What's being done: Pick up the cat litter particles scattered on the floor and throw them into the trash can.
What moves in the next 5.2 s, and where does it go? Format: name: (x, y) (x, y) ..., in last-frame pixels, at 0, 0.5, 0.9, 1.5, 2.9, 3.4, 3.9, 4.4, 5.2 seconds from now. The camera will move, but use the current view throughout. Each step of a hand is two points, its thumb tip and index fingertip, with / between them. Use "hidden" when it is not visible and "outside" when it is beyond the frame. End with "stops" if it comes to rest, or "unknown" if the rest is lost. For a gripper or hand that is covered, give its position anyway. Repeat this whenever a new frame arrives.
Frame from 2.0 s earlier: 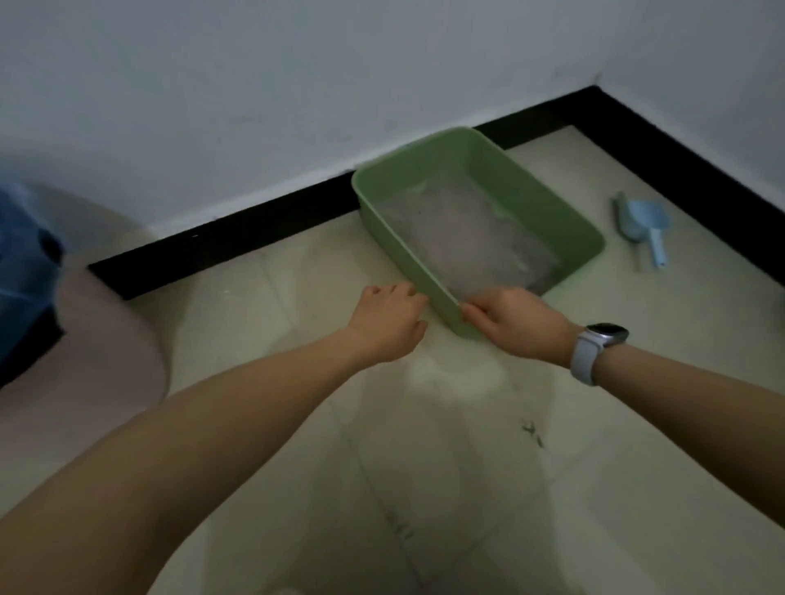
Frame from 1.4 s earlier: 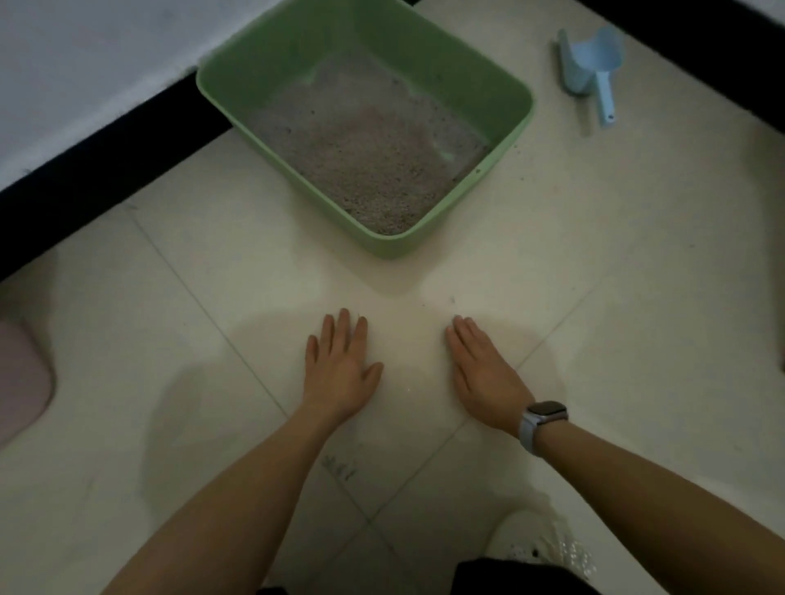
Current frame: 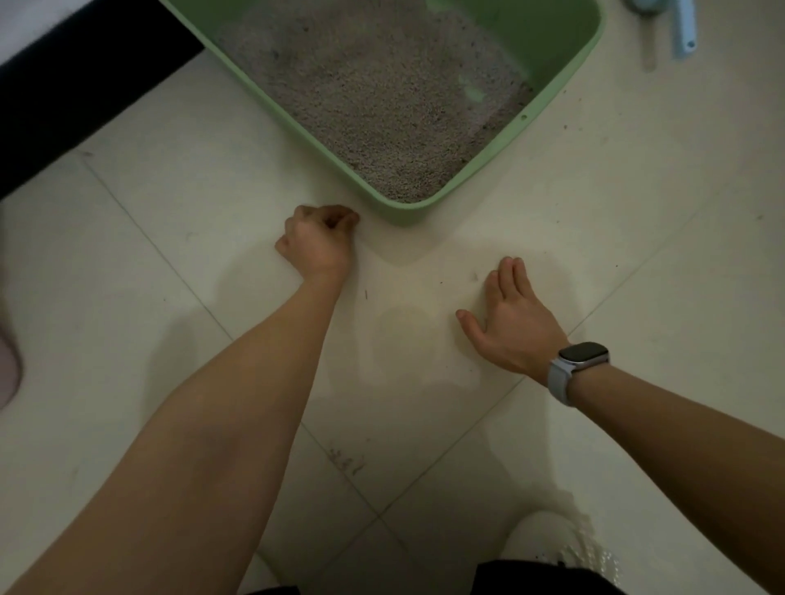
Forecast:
small clump of cat litter granules: hidden hidden hidden hidden hidden hidden (500, 337) (472, 349) (459, 349)
left hand: (349, 211)/(348, 207) (360, 204)/(355, 199) (364, 211)/(364, 211) (278, 279)/(275, 262) (438, 378)/(434, 347) (385, 373)/(372, 336) (384, 398)/(355, 351) (431, 399)/(414, 345) (422, 382)/(410, 337)
right hand: (461, 308)/(498, 266) (461, 310)/(498, 266) (461, 311)/(497, 267) (364, 296)/(360, 252) (482, 377)/(486, 342) (434, 308)/(426, 267) (506, 362)/(523, 316) (510, 375)/(512, 323) (452, 394)/(467, 331)

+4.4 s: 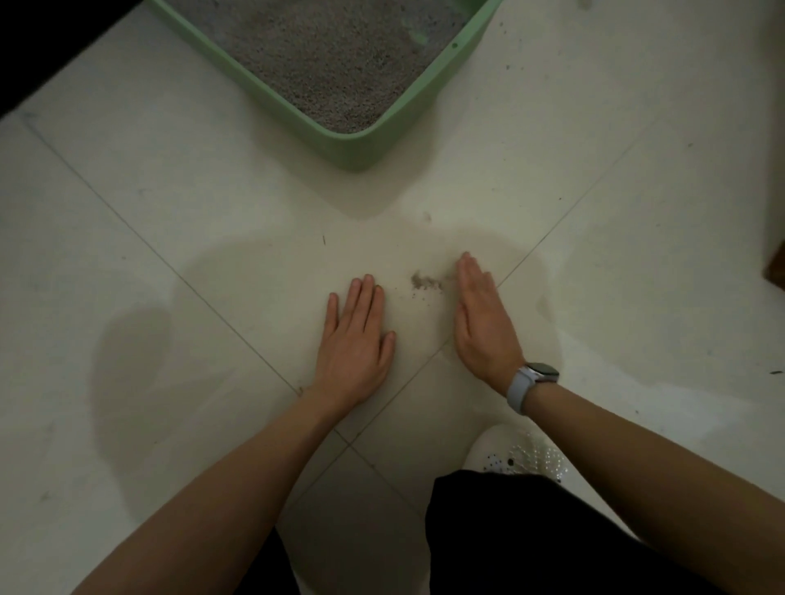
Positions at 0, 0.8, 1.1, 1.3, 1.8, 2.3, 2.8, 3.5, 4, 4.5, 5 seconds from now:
left hand: (390, 331)/(374, 286) (382, 319)/(370, 279) (381, 318)/(372, 278) (379, 316)/(373, 277) (373, 312)/(373, 277) (404, 296)/(389, 292) (418, 281)/(411, 271) (376, 216)/(370, 221) unknown
right hand: (460, 301)/(461, 256) (408, 322)/(420, 267) (424, 288)/(450, 275) (403, 290)/(441, 272) (425, 277)/(424, 284) (489, 254)/(487, 280) (478, 263)/(478, 285) (460, 217)/(466, 241) unknown

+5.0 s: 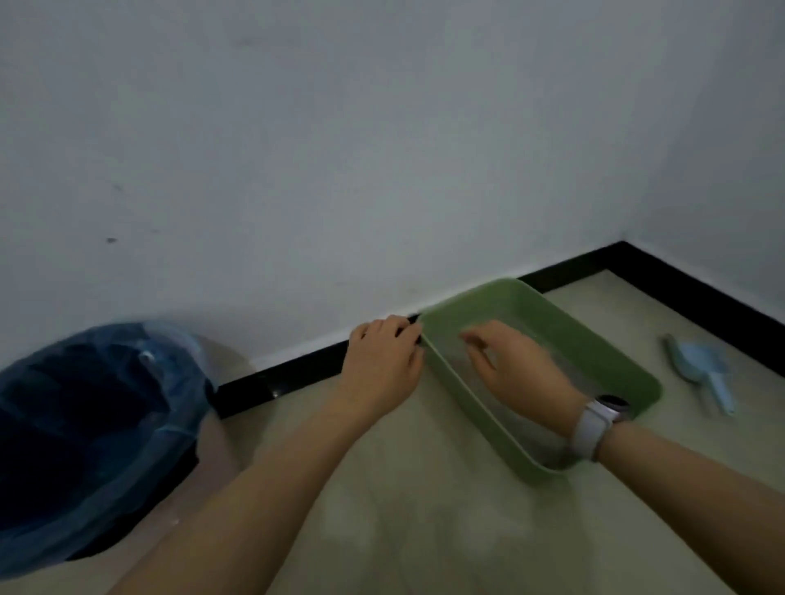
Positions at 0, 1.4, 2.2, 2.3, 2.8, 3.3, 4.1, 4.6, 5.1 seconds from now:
left hand: (418, 347)/(417, 336) outside outside/(557, 587) outside/(566, 590) outside outside outside/(567, 594) (540, 502)/(532, 502) (183, 347)/(186, 358)
right hand: (467, 344)/(459, 338) outside outside outside outside outside outside (601, 583)/(586, 582) (293, 339)/(284, 349)

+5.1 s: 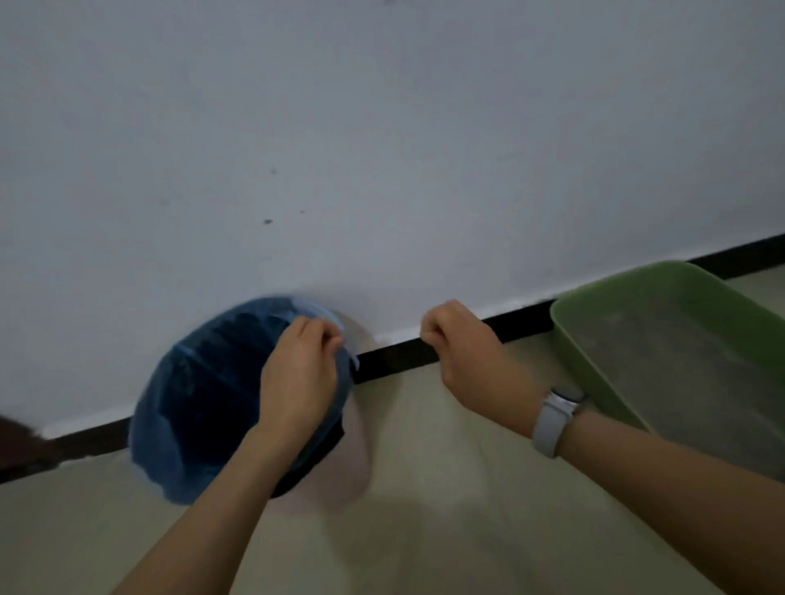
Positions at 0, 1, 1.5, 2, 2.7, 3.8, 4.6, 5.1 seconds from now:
left hand: (333, 331)/(334, 340) (700, 335)/(692, 289) outside outside outside outside outside outside
right hand: (436, 331)/(430, 342) (777, 341)/(742, 332) outside outside outside outside outside outside

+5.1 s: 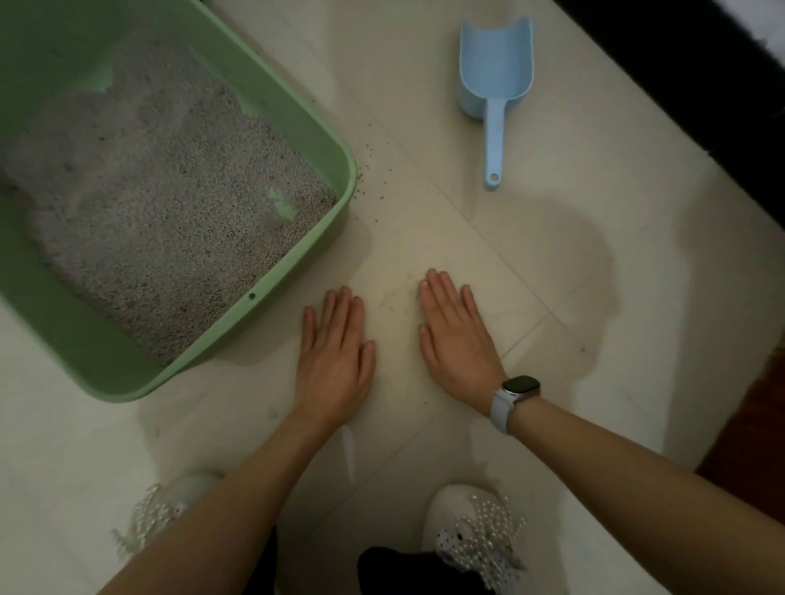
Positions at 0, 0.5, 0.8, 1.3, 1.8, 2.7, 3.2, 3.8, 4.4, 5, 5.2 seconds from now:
left hand: (367, 339)/(352, 301) (392, 342)/(383, 302) (381, 336)/(372, 298) (382, 331)/(374, 297) (393, 312)/(382, 298) (408, 305)/(396, 306) (383, 305)/(377, 313) (372, 314)/(366, 322) (346, 367)/(346, 368) (367, 364)/(365, 366) (368, 360)/(364, 362)
right hand: (424, 323)/(427, 285) (416, 318)/(427, 285) (413, 309)/(417, 283) (412, 297)/(416, 302) (427, 300)/(430, 304) (448, 290)/(444, 297) (409, 294)/(412, 301) (404, 298)/(408, 304) (436, 314)/(429, 318) (435, 368)/(430, 372) (466, 425)/(446, 416)

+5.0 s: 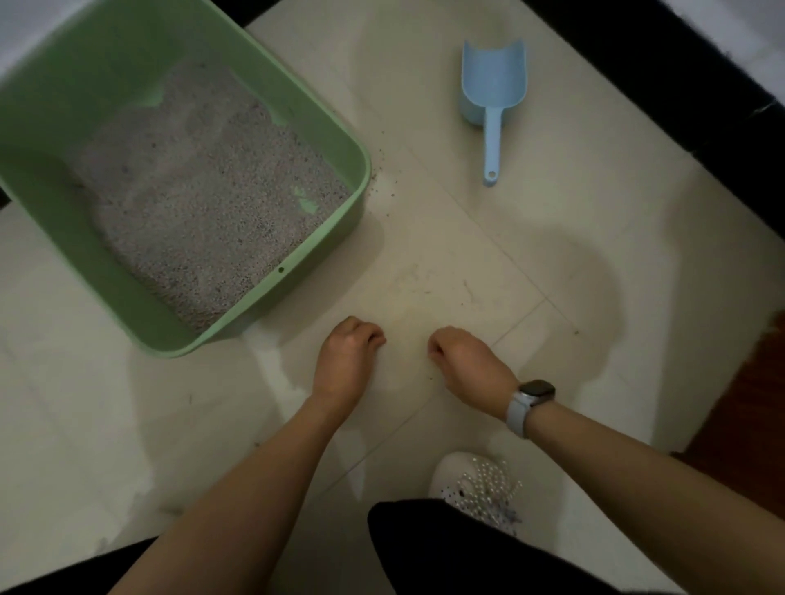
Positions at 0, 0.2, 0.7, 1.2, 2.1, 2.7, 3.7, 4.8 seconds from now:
left hand: (378, 341)/(376, 344) (378, 338)/(375, 341) (384, 317)/(379, 321) outside outside outside (338, 260)/(337, 222) (335, 132)/(282, 145)
right hand: (439, 346)/(435, 351) (467, 400)/(449, 390) (453, 346)/(428, 351) outside outside outside (415, 174)/(409, 152) (383, 105)/(377, 87)

